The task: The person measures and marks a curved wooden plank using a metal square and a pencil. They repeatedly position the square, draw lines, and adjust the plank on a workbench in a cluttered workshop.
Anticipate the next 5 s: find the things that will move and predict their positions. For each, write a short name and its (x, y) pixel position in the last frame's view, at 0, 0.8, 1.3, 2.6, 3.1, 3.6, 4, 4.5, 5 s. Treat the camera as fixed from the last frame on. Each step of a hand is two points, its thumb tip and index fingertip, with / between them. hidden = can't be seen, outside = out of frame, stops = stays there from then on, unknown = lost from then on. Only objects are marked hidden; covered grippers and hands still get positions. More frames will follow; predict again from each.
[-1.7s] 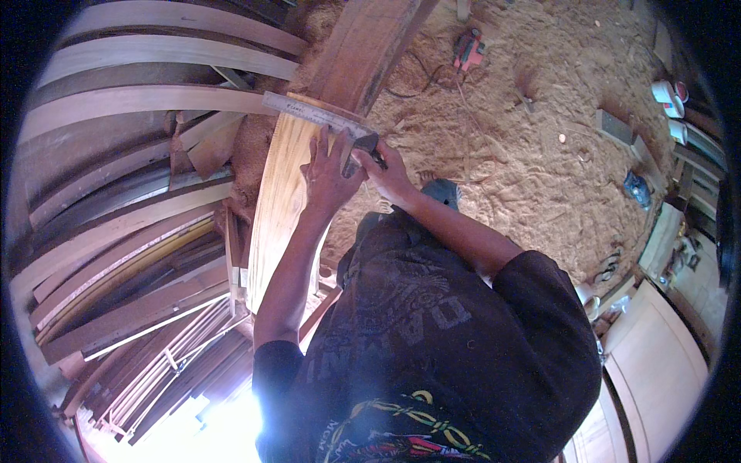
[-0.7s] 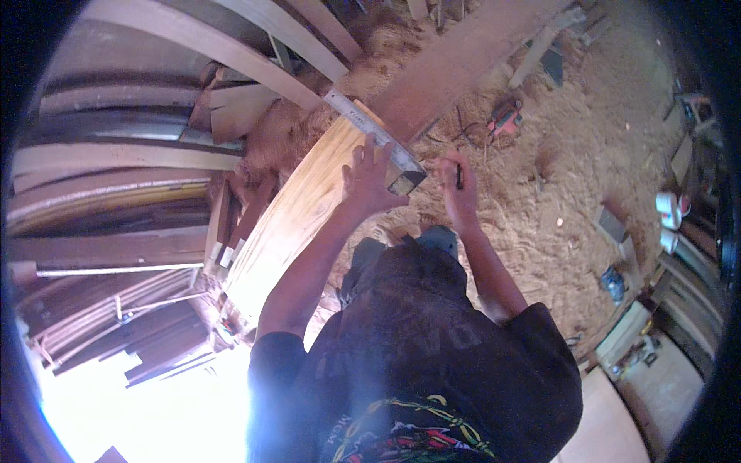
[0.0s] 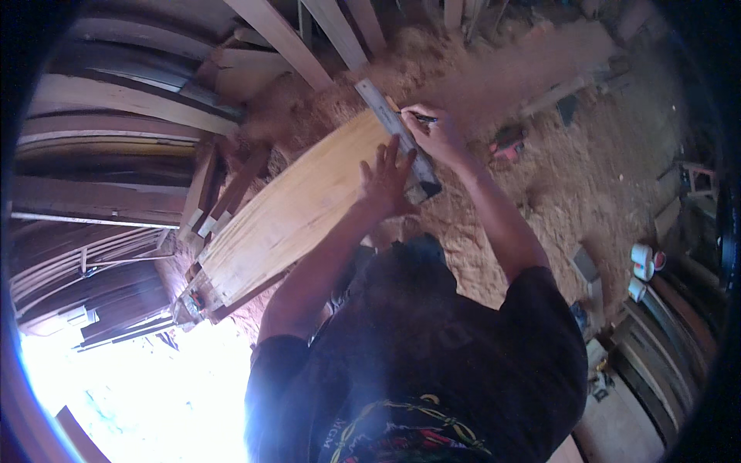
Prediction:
metal try square: (401, 134) (400, 136) (402, 138) (378, 154) stops
dark pencil: (421, 117) (394, 81) (461, 185) (400, 208) stops
left hand: (413, 211)/(411, 150) (412, 213)/(412, 151) (408, 210)/(407, 148) (385, 214)/(385, 167) stops
right hand: (406, 115)/(404, 112) (381, 89)/(386, 88) (447, 181)/(445, 175) (387, 193)/(380, 193) stops

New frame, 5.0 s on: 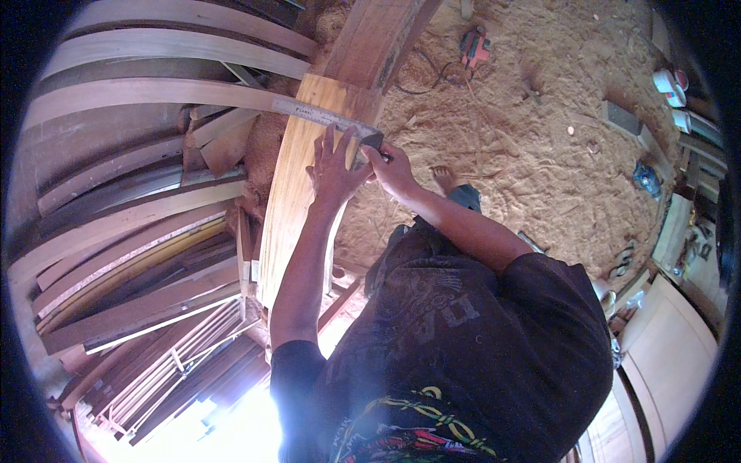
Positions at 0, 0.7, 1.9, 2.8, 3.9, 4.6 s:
metal try square: (336, 120) (336, 120) (335, 115) (334, 116) (506, 105) (473, 115)
dark pencil: (384, 156) (389, 156) (345, 95) (325, 89) (527, 166) hidden
light yellow wooden plank: (295, 185) (295, 185) (295, 185) (295, 185) (318, 181) (306, 231)
left hand: (375, 168)/(351, 129) (375, 168)/(333, 119) (391, 166)/(344, 118) (390, 169)/(343, 120) (281, 255)/(258, 255) (337, 284)/(309, 265)
right hand: (364, 148)/(362, 152) (367, 148)/(365, 153) (334, 103)/(332, 100) (312, 100)/(310, 97) (522, 146)/(523, 144) (495, 137)/(501, 140)

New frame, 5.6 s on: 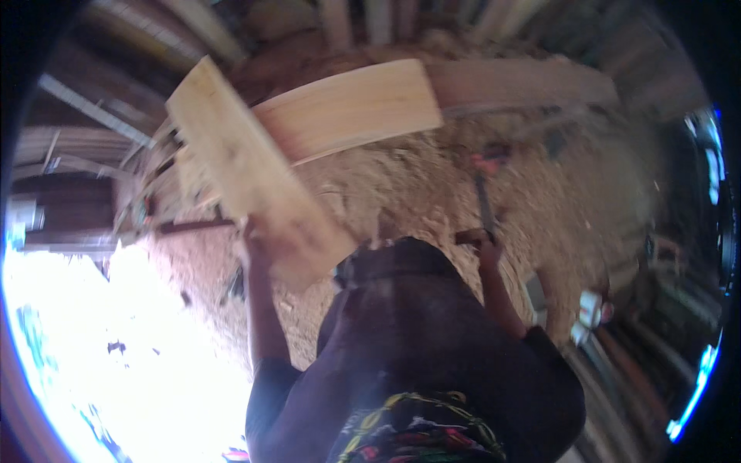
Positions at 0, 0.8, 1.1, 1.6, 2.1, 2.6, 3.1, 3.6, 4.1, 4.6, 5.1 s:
metal try square: (484, 208) (485, 223) (492, 212) (401, 113) (401, 102) (400, 100) (401, 102) (403, 100) stops
dark pencil: hidden hidden hidden (413, 171) (402, 150) (400, 151) (403, 150) (427, 164) (429, 76) (446, 132) (422, 49)
light yellow wooden plank: (252, 174) (311, 119) (315, 119) (311, 121) (305, 113) stops
left hand: (250, 218)/(262, 213) (332, 160)/(328, 165) (266, 131)/(249, 115) (278, 117)/(254, 89) (382, 157)/(388, 108) (383, 155)/(396, 113) (386, 155)/(401, 114) (386, 158)/(401, 115) (394, 163)/(408, 122) stops
right hand: (482, 230)/(482, 231) (476, 246)/(476, 245) (475, 239)/(473, 237) (401, 154)/(398, 154) (392, 134)/(390, 134) (393, 134)/(388, 134) (395, 133)/(390, 134) (422, 148)/(418, 148) (417, 70)/(418, 69) (437, 125)/(434, 123) (410, 50)/(412, 54)

